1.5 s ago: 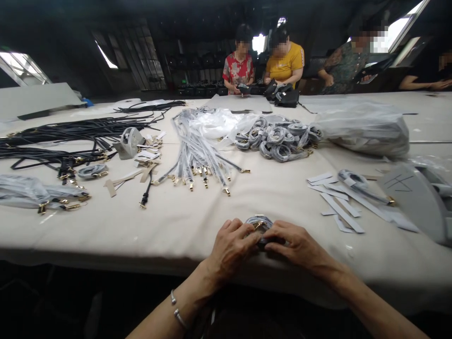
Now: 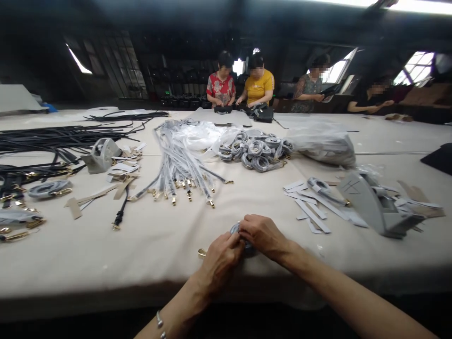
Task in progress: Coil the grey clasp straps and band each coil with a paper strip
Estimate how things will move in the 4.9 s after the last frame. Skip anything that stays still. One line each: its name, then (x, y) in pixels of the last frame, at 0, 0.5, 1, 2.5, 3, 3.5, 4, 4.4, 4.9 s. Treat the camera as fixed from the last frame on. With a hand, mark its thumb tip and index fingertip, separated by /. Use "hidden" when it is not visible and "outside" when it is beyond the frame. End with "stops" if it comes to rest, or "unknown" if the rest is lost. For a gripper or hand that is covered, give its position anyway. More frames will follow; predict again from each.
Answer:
grey strap with gold clasps: (242, 236) (246, 235) (244, 234) (226, 233) (247, 246) (249, 243) (249, 241) (247, 240) (242, 240)
white and brown paper strip: hidden hidden (301, 209) (248, 244) (239, 246) (243, 249) (245, 247) (248, 252) (249, 252)
left hand: (240, 245)/(244, 246) (235, 251)/(247, 240) (237, 247)/(245, 245) (216, 242)/(218, 229) (241, 258)/(241, 251) (246, 260)/(251, 250) (246, 248)/(248, 250) (245, 253)/(249, 253) (242, 258)/(249, 254)
right hand: (242, 231)/(243, 235) (305, 208)/(307, 214) (299, 217)/(302, 213) (258, 250)/(252, 247) (257, 253)/(245, 245) (252, 245)/(244, 241) (256, 282)/(255, 247) (257, 255)/(248, 258) (256, 252)/(249, 252)

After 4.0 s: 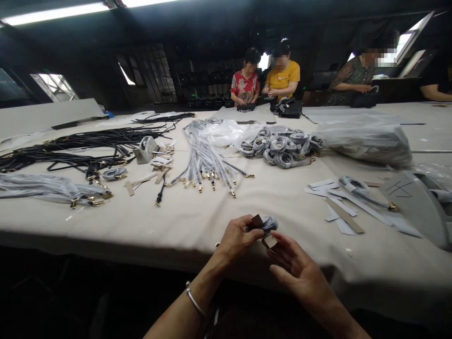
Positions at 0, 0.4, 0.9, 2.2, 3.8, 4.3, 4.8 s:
grey strap with gold clasps: (267, 226) (266, 226) (260, 226) (266, 241) (306, 232) (309, 225) (285, 212)
white and brown paper strip: (263, 232) (266, 237) (267, 237) (265, 238) (294, 226) (299, 220) (284, 215)
left hand: (264, 232)/(266, 234) (263, 237)/(267, 238) (260, 242)/(267, 240) (270, 242)/(258, 236) (301, 228)/(291, 223) (305, 223)/(292, 216) (288, 218)/(282, 214)
right hand: (272, 262)/(273, 234) (275, 240)/(265, 241) (273, 238)/(267, 237) (269, 233)/(270, 244) outside outside (287, 221)/(289, 228)

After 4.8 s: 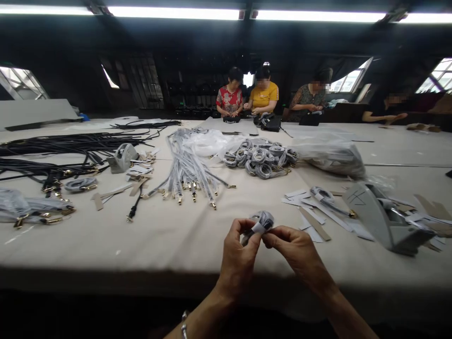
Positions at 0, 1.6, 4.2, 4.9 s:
grey strap with gold clasps: (198, 172) (197, 175) hidden (71, 303)
left hand: (261, 231)/(256, 228) (192, 201)/(193, 196) unknown
right hand: (261, 234)/(263, 241) (210, 199)/(216, 202) unknown

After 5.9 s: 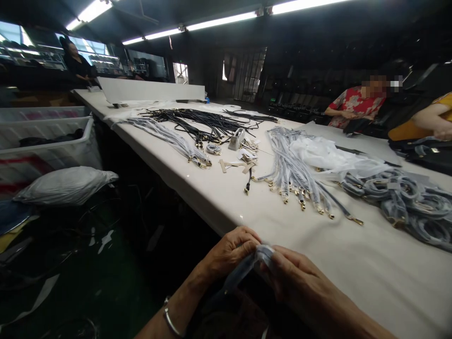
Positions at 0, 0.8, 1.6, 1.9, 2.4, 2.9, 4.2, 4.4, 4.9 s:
grey strap with gold clasps: (260, 256) (274, 232) (305, 219) (295, 222) (290, 253) (316, 289) (445, 336) outside outside
left hand: (261, 247)/(263, 257) (261, 272)/(267, 252) (279, 258)/(281, 256) (288, 255)/(297, 265) (272, 277)/(271, 268) (305, 283)/(297, 300) (427, 331)/(384, 308) outside/(407, 317) outside
right hand: (271, 253)/(267, 281) (270, 253)/(272, 255) (328, 204)/(302, 207) (288, 234)/(281, 230) (284, 279)/(291, 275) (319, 293)/(340, 310) (447, 298)/outside (449, 298)/outside (450, 289)/(417, 287)

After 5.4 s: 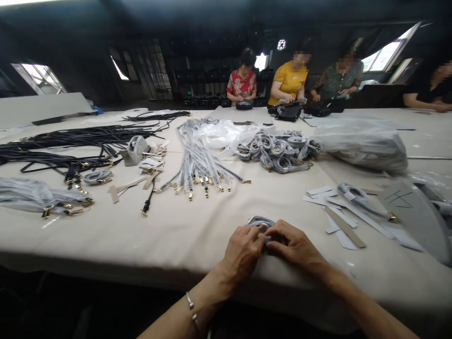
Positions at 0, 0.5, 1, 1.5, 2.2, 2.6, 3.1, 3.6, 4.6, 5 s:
grey strap with gold clasps: (261, 229) (264, 231) (263, 231) (264, 231) (262, 227) (252, 221) (245, 219) (242, 222) (254, 233) (253, 232)
white and brown paper strip: hidden hidden (333, 214) (366, 213) (316, 196) (317, 187) (267, 226) (259, 229) (247, 238) (248, 241)
brown-backed paper strip: hidden hidden hidden hidden hidden (308, 190) (318, 200) stops
left hand: (260, 242)/(264, 243) (255, 236)/(258, 242) (253, 235)/(258, 240) (253, 236)/(257, 242) (253, 237)/(257, 240) (251, 225)/(252, 231) (241, 222)/(247, 227) (241, 233)/(245, 234) (252, 248)/(249, 228) (251, 243)/(249, 239)
right hand: (267, 243)/(266, 241) (314, 215)/(309, 216) (335, 225)/(330, 231) (367, 199)/(361, 194) (318, 197)/(322, 198) (318, 190)/(318, 192) (282, 225)/(279, 226) (268, 230)/(271, 237) (255, 246)/(254, 233) (254, 240)/(255, 235)

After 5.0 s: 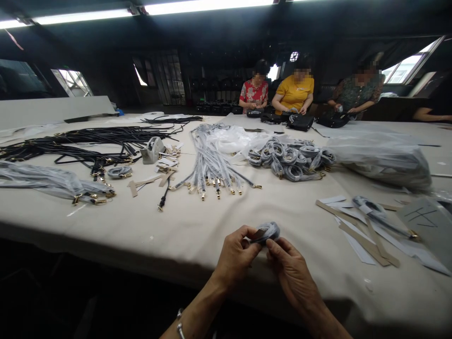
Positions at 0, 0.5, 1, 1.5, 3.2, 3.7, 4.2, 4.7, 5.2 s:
grey strap with gold clasps: (266, 234) (260, 232) (261, 235) (269, 243) (316, 255) (324, 257) (322, 258) (297, 246) (277, 249)
white and brown paper strip: (261, 241) (261, 250) (256, 245) (262, 250) (311, 247) (317, 248) (312, 242) (298, 243) (273, 236)
left hand: (264, 243)/(262, 240) (260, 245)/(256, 239) (260, 250)/(256, 247) (254, 245)/(260, 246) (326, 255)/(311, 253) (331, 256)/(318, 255) (321, 247)/(309, 244) (298, 253)/(296, 246) (282, 243)/(274, 239)
right hand: (267, 240)/(267, 236) (267, 244)/(262, 239) (261, 241)/(258, 242) (265, 252)/(260, 246) outside/(430, 260) outside outside (306, 254)/(304, 266) (282, 238)/(294, 234)

